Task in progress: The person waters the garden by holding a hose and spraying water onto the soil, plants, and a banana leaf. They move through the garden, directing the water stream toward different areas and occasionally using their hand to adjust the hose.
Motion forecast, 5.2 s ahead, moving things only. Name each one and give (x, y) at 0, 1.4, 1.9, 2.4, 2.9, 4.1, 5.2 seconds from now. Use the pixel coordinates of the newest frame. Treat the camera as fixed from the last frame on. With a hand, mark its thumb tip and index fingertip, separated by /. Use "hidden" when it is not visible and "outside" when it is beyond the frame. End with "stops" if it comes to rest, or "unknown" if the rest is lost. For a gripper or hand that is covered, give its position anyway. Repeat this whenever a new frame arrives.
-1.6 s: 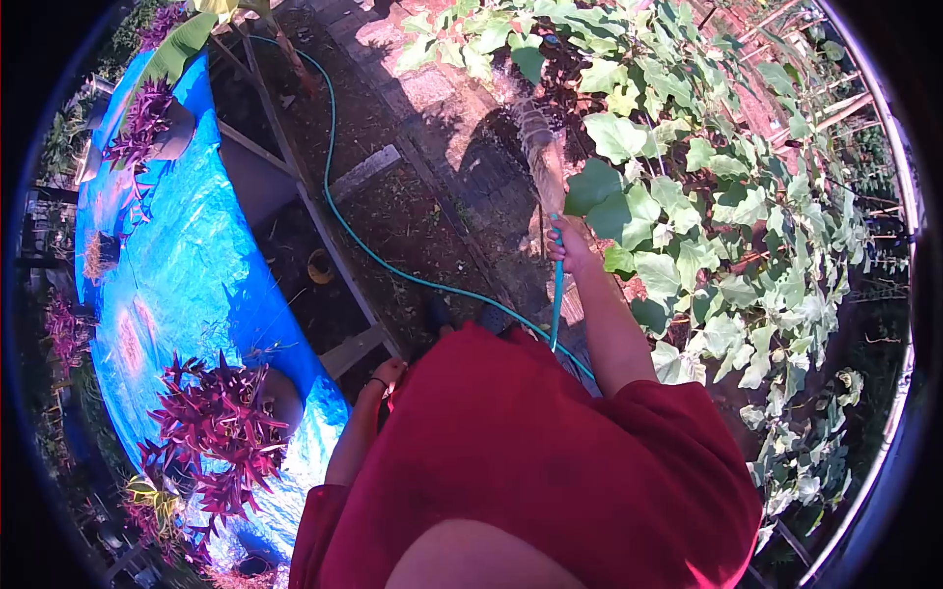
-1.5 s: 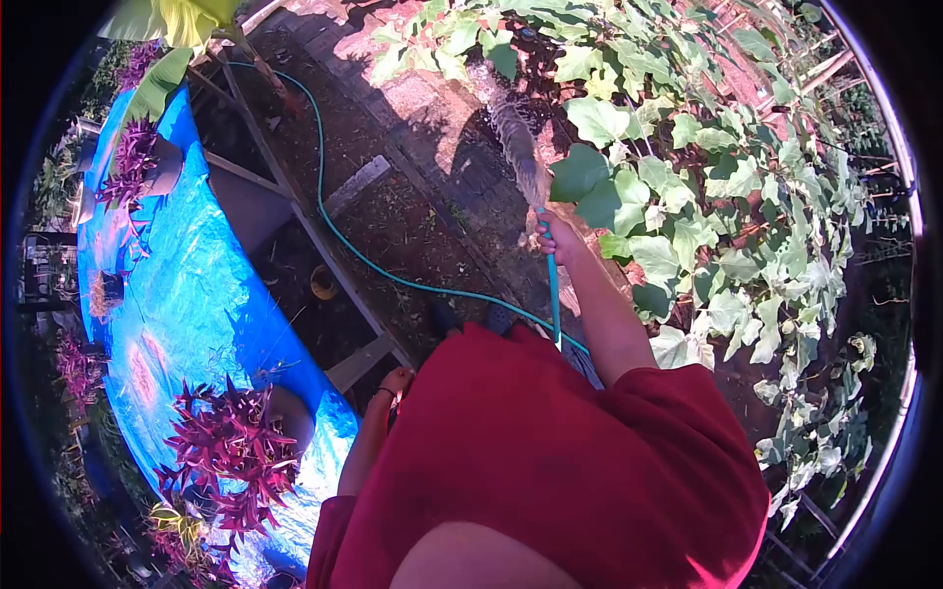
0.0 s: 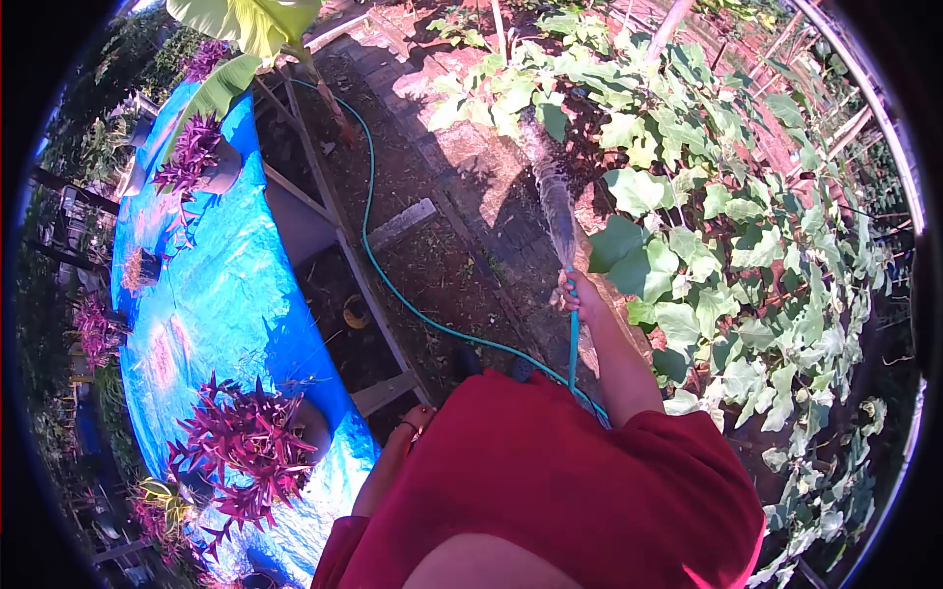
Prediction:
green garden hose: (575, 342) (510, 260) (509, 255) (507, 260) (514, 264) (526, 269) (548, 288)
left hand: (434, 407)/(431, 410) (428, 402)/(429, 403) (426, 401)/(427, 402) (424, 401)/(426, 403) (426, 402)/(429, 404) (435, 406)/(437, 409) (456, 395)/(453, 395)
right hand: (568, 272)/(565, 269) (494, 167)/(490, 164) (493, 166)/(488, 162) (489, 166)/(482, 161) (498, 178)/(493, 175) (507, 182)/(501, 179) (494, 221)/(493, 223)

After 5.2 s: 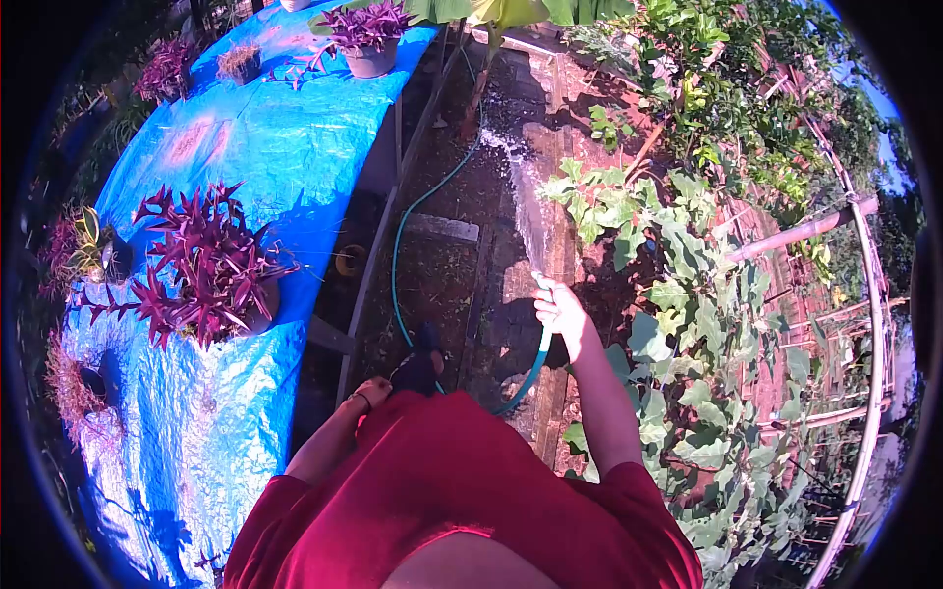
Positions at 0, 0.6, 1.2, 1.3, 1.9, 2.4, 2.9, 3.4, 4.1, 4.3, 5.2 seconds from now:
green garden hose: (541, 358) (557, 299) (547, 242) (545, 235) (532, 195) (556, 141) (567, 117) (573, 100) (578, 88) (595, 86) (592, 105)
left hand: (391, 385)/(387, 383) (401, 360)/(395, 365) (395, 283)/(393, 287) (400, 275)/(401, 283) (409, 178)/(411, 188) (434, 117)/(430, 125) (471, 124)/(467, 128) (473, 101)/(467, 106) (474, 85)/(468, 92) (458, 103)/(452, 109) (493, 116)/(490, 120)
right hand: (543, 279)/(541, 280) (548, 242)/(540, 239) (535, 188)/(531, 186) (533, 180)/(532, 181) (532, 152)/(530, 151) (575, 107)/(574, 108) (583, 90)/(580, 89) (585, 87)/(584, 88) (590, 72)/(588, 73) (603, 68)/(601, 69) (601, 91)/(598, 91)

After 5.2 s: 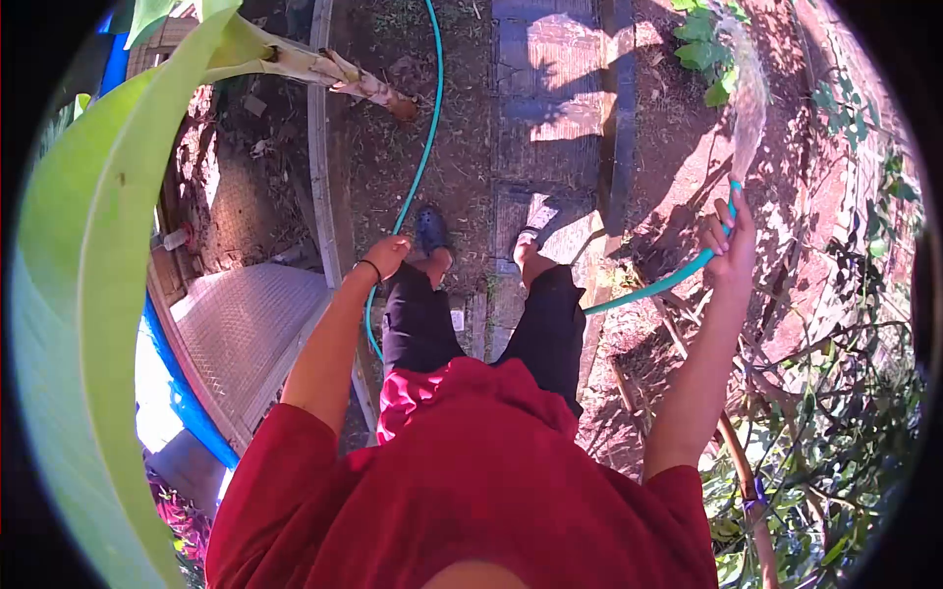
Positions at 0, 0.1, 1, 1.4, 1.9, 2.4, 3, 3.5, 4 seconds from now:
green garden hose: (678, 277) (676, 252) (651, 81) (596, 87) (610, 140) (632, 133) (702, 125) (696, 124) (689, 124)
left hand: (407, 245)/(405, 247) (396, 231)/(394, 237) (634, 134)/(629, 142) (605, 119)/(612, 131) (611, 57)/(615, 69) (615, 4)/(620, 15) (691, 188)/(690, 195) unknown
right hand: (740, 192)/(731, 174) (739, 168)/(728, 149) outside outside/(613, 12) (574, 203)/(575, 210) (604, 237)/(605, 259) (682, 11)/(682, 29) unknown

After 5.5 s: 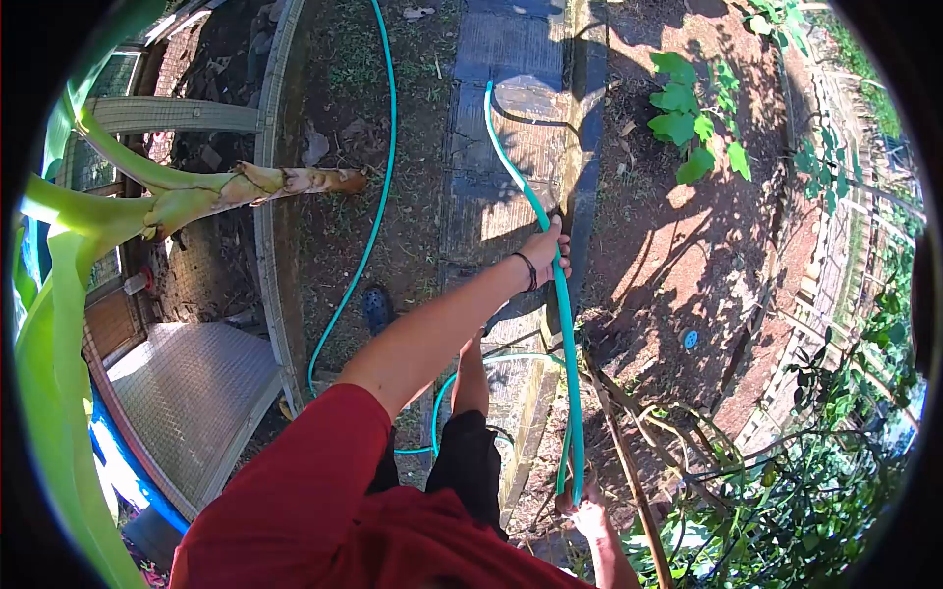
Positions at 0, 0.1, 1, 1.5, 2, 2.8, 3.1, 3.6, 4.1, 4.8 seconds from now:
green garden hose: (567, 331) (563, 343) (604, 336) (620, 332) (635, 357) (597, 325) (600, 338) (595, 346) (584, 351) (575, 351)
left hand: (556, 216)/(568, 240) (566, 242)/(574, 264) (570, 385)/(580, 411) (645, 248)/(650, 278) (597, 408)/(589, 446) (579, 354)/(577, 395) (585, 359)/(582, 400) (580, 361)/(574, 404) (571, 361)/(567, 406) (564, 366)/(561, 411)
right hand: (586, 487)/(563, 504) (565, 497)/(557, 505) (613, 242)/(602, 248) (589, 378)/(599, 374) (605, 187)/(588, 206) (629, 248)/(613, 243) (617, 261)/(611, 246) (618, 264)/(613, 256) (605, 272)/(603, 269) (588, 264)/(585, 259)

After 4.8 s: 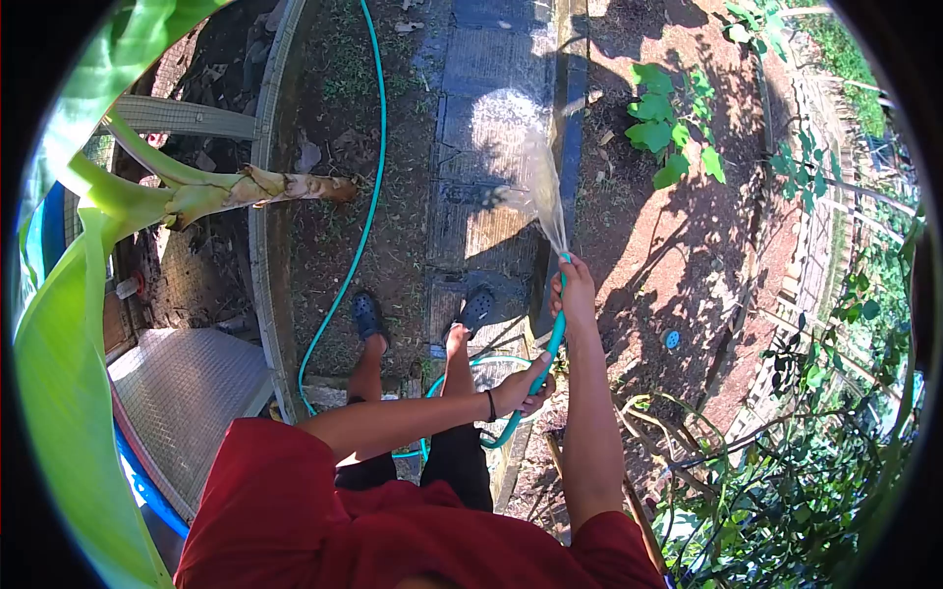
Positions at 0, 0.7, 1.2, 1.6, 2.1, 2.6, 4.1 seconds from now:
right hand: (565, 260)/(562, 256) (578, 251)/(575, 247) (573, 245)/(570, 240) (571, 239)/(568, 236) (576, 236)/(572, 232) (569, 246)/(565, 243) (568, 259)/(567, 258)

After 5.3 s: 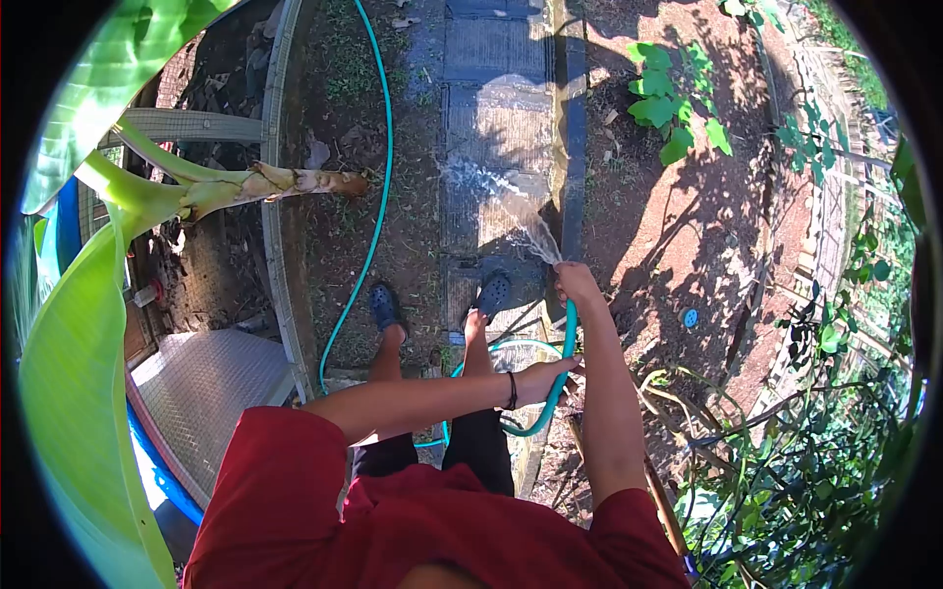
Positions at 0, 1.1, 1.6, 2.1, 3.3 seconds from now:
green garden hose: (570, 336) (579, 339) (580, 340) (578, 337) (597, 358)
left hand: (578, 356)/(585, 374) (582, 368)/(587, 381) (586, 375)/(590, 388) (585, 367)/(590, 380) (566, 311)/(570, 312)
right hand: (556, 265)/(554, 270) (577, 265)/(573, 274) (566, 263)/(564, 269) (560, 245)/(558, 251) (614, 244)/(596, 226)

